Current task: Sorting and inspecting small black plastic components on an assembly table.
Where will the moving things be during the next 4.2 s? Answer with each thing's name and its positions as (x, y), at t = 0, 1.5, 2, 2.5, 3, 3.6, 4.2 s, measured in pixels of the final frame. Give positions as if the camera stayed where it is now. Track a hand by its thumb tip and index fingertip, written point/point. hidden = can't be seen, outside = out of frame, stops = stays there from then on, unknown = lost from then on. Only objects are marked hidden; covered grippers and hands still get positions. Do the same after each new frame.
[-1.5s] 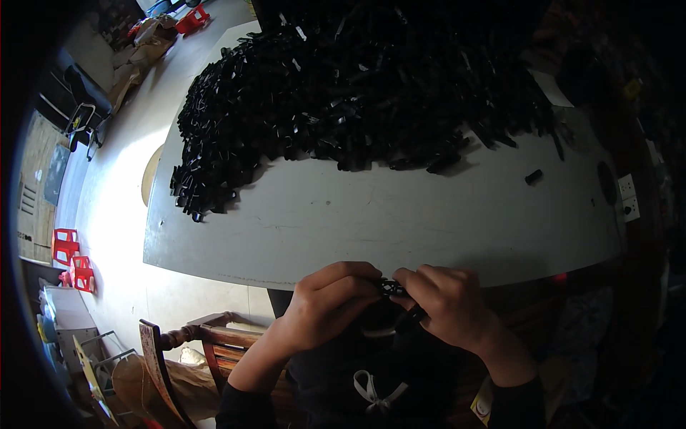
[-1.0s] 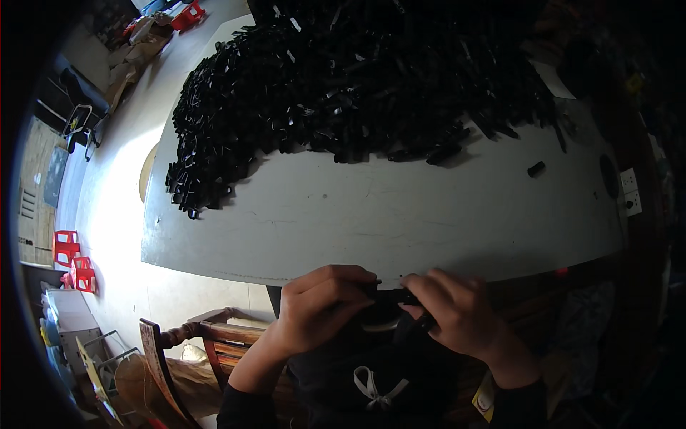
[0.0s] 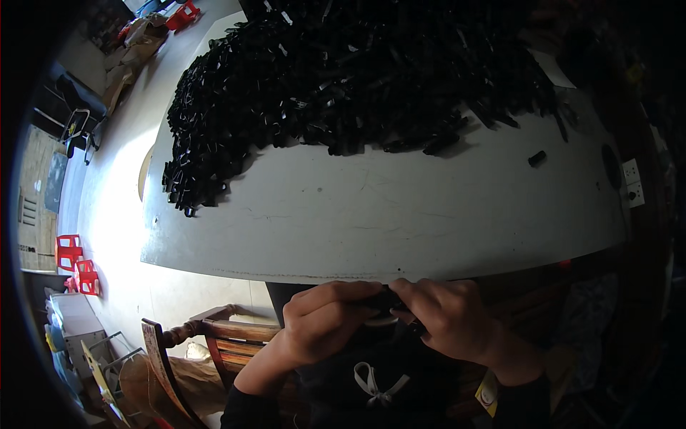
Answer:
bunch of black plastic clips: (411, 321) (481, 201) (446, 253) (436, 318) (424, 231) (411, 165) (432, 232)
small black plastic cap: (537, 159) (324, 216) (361, 264) (372, 282) hidden hidden hidden
left hand: (369, 311)/(367, 311) (321, 229)/(322, 209) (366, 276)/(369, 240) (372, 293)/(375, 254) (361, 316)/(407, 304) (382, 138)/(373, 92) (377, 208)/(355, 140)
right hand: (396, 309)/(396, 284) (471, 196)/(482, 189) (438, 252)/(442, 230) (408, 302)/(403, 278) (370, 333)/(365, 323) (415, 158)/(397, 129) (429, 213)/(418, 187)

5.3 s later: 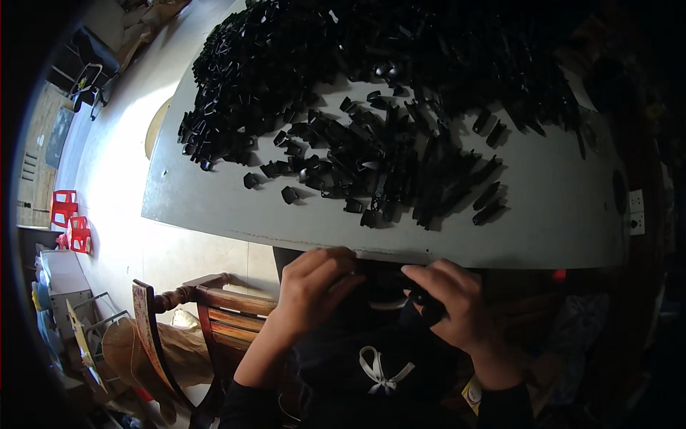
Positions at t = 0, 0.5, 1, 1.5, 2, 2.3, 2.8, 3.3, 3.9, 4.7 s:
long black plastic clip: hidden hidden hidden hidden (430, 243) (410, 283) (399, 311) hidden hidden hidden
left hand: (353, 275)/(347, 266) (373, 299)/(366, 288) (382, 319)/(409, 316) (361, 233)/(369, 216) (367, 258)/(375, 246) (379, 291)/(378, 279) (392, 314)/(399, 295) (361, 236)/(356, 224) (366, 268)/(368, 258) (379, 326)/(418, 329)
right hand: (416, 291)/(411, 269) (408, 309)/(408, 280) (388, 340)/(376, 327) (407, 275)/(415, 256) (440, 258)/(444, 242) (420, 298)/(426, 276) (401, 318)/(403, 300) (444, 253)/(436, 245) (416, 280)/(419, 257) (382, 334)/(374, 317)

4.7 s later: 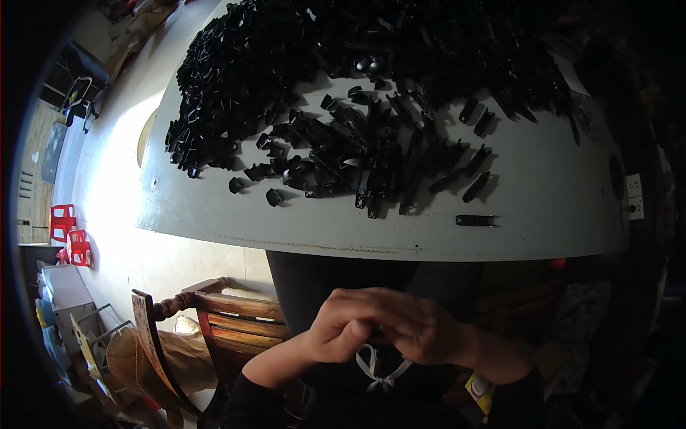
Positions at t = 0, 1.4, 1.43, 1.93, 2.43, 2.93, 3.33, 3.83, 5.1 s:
small black plastic cap: (274, 197) (351, 277) (352, 277) (368, 296) hidden hidden hidden hidden hidden
long black plastic clip: (476, 220) (378, 284) (379, 284) (387, 298) hidden hidden hidden hidden hidden
long black plastic clip: (477, 187) (477, 187) (477, 187) (477, 187) (477, 187) (477, 193) (477, 210) (397, 284) hidden
left hand: (363, 328)/(408, 329) (351, 289)/(341, 274) (352, 291)/(343, 276) (360, 308)/(355, 301) (357, 339)/(395, 343) (295, 199)/(292, 193) (305, 222)/(297, 219) (369, 305)/(354, 286) (368, 303)/(389, 291)
right hand: (375, 333)/(365, 316) (400, 298)/(394, 270) (402, 301)/(396, 271) (406, 309)/(404, 286) (375, 346)/(361, 324) (470, 199)/(477, 188) (475, 229)/(484, 217) (431, 300)/(416, 270) (389, 310)/(387, 296)

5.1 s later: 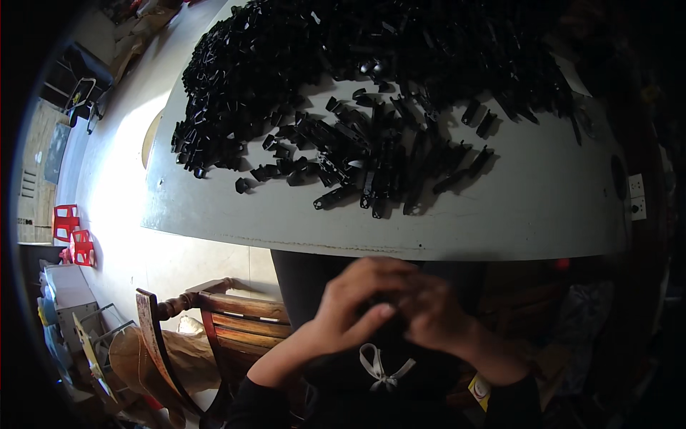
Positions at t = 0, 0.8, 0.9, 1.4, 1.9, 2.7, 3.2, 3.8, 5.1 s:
long black plastic clip: (449, 182) (473, 214) (444, 236) (399, 274) (399, 292) hidden hidden hidden hidden
long black plastic clip: (332, 197) (332, 197) (332, 197) (332, 197) (332, 197) (332, 197) (332, 197) (332, 197) (329, 213)
left hand: (374, 301)/(394, 290) (309, 218)/(302, 197) (322, 238)/(324, 221) (360, 264)/(370, 252) (382, 305)/(385, 274) (402, 333)/(413, 305) (302, 179)/(300, 167) (360, 286)/(359, 280) (283, 186)/(278, 180)
right hand: (394, 308)/(393, 295) (468, 242)/(478, 211) (450, 262)/(456, 233) (428, 302)/(423, 269) (424, 315)/(423, 286) (384, 341)/(376, 315) (428, 202)/(422, 189) (403, 290)/(405, 266) (352, 202)/(346, 197)

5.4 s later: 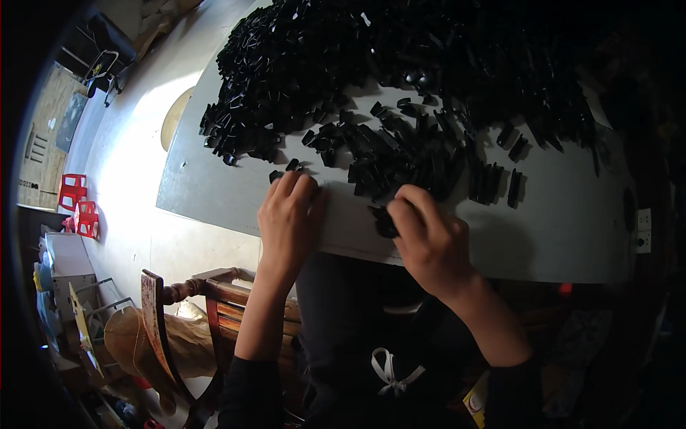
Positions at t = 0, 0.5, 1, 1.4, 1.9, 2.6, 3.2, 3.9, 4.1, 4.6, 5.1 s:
small black plastic cap: (275, 176) (275, 176) (275, 176) (275, 176) (275, 176) (275, 176) (275, 176) (367, 253) (410, 280) hidden hidden
long black plastic clip: (382, 219) (400, 278) hidden hidden hidden hidden hidden hidden hidden hidden hidden
small black plastic cap: (294, 165) (294, 165) (294, 165) (294, 165) (306, 175) (400, 287) hidden hidden hidden hidden hidden
long black plastic clip: (476, 182) (476, 182) (476, 182) (476, 182) (484, 206) (419, 288) hidden hidden hidden hidden hidden
long black plastic clip: hidden hidden hidden hidden hidden (497, 185) (497, 185) (459, 260) (435, 284) (421, 311) hidden
left hand: (317, 194)/(310, 191) (373, 293)/(372, 283) (397, 339)/(418, 338) (337, 233)/(343, 225) (305, 190)/(302, 183) (387, 299)/(389, 294) (348, 269)/(364, 252) (356, 262)/(365, 237) (393, 291)/(406, 256) (408, 327)/(428, 276) (398, 273)/(409, 259)
right hand: (395, 228)/(391, 211) (420, 296)/(411, 270) (382, 334)/(373, 327) (485, 211)/(479, 191) (480, 225)/(480, 203) (428, 304)/(426, 282) (430, 292)/(427, 282) (463, 267)/(465, 245) (443, 299)/(445, 276) (432, 323)/(425, 305) (428, 309)/(432, 296)

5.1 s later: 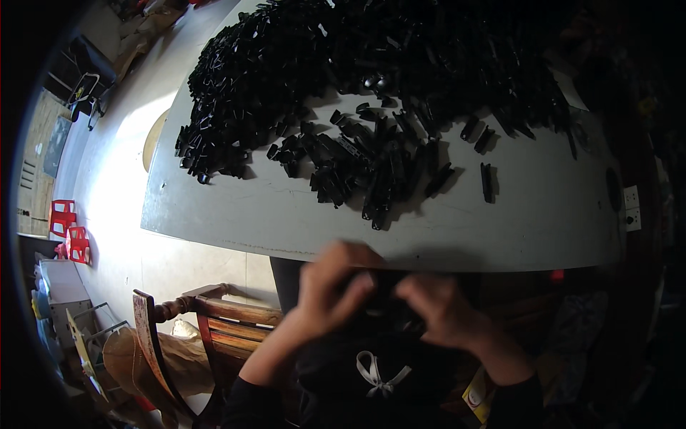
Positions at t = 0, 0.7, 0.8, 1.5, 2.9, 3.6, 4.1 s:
long black plastic clip: (438, 180) (452, 213) (451, 225) (421, 258) (408, 294) hidden hidden
small black plastic cap: hidden (317, 219) (333, 238) (347, 246) (381, 290) hidden hidden
left hand: (364, 275)/(376, 260) (327, 224)/(320, 213) (325, 230)/(314, 219) (342, 248)/(337, 235) (381, 305)/(392, 265) (388, 328)/(408, 309) (302, 210)/(313, 201)
right hand: (405, 308)/(406, 295) (458, 222)/(461, 203) (452, 232)/(459, 214) (419, 268)/(426, 251) (414, 312)/(416, 292) (377, 346)/(379, 327) (494, 191)/(488, 177)

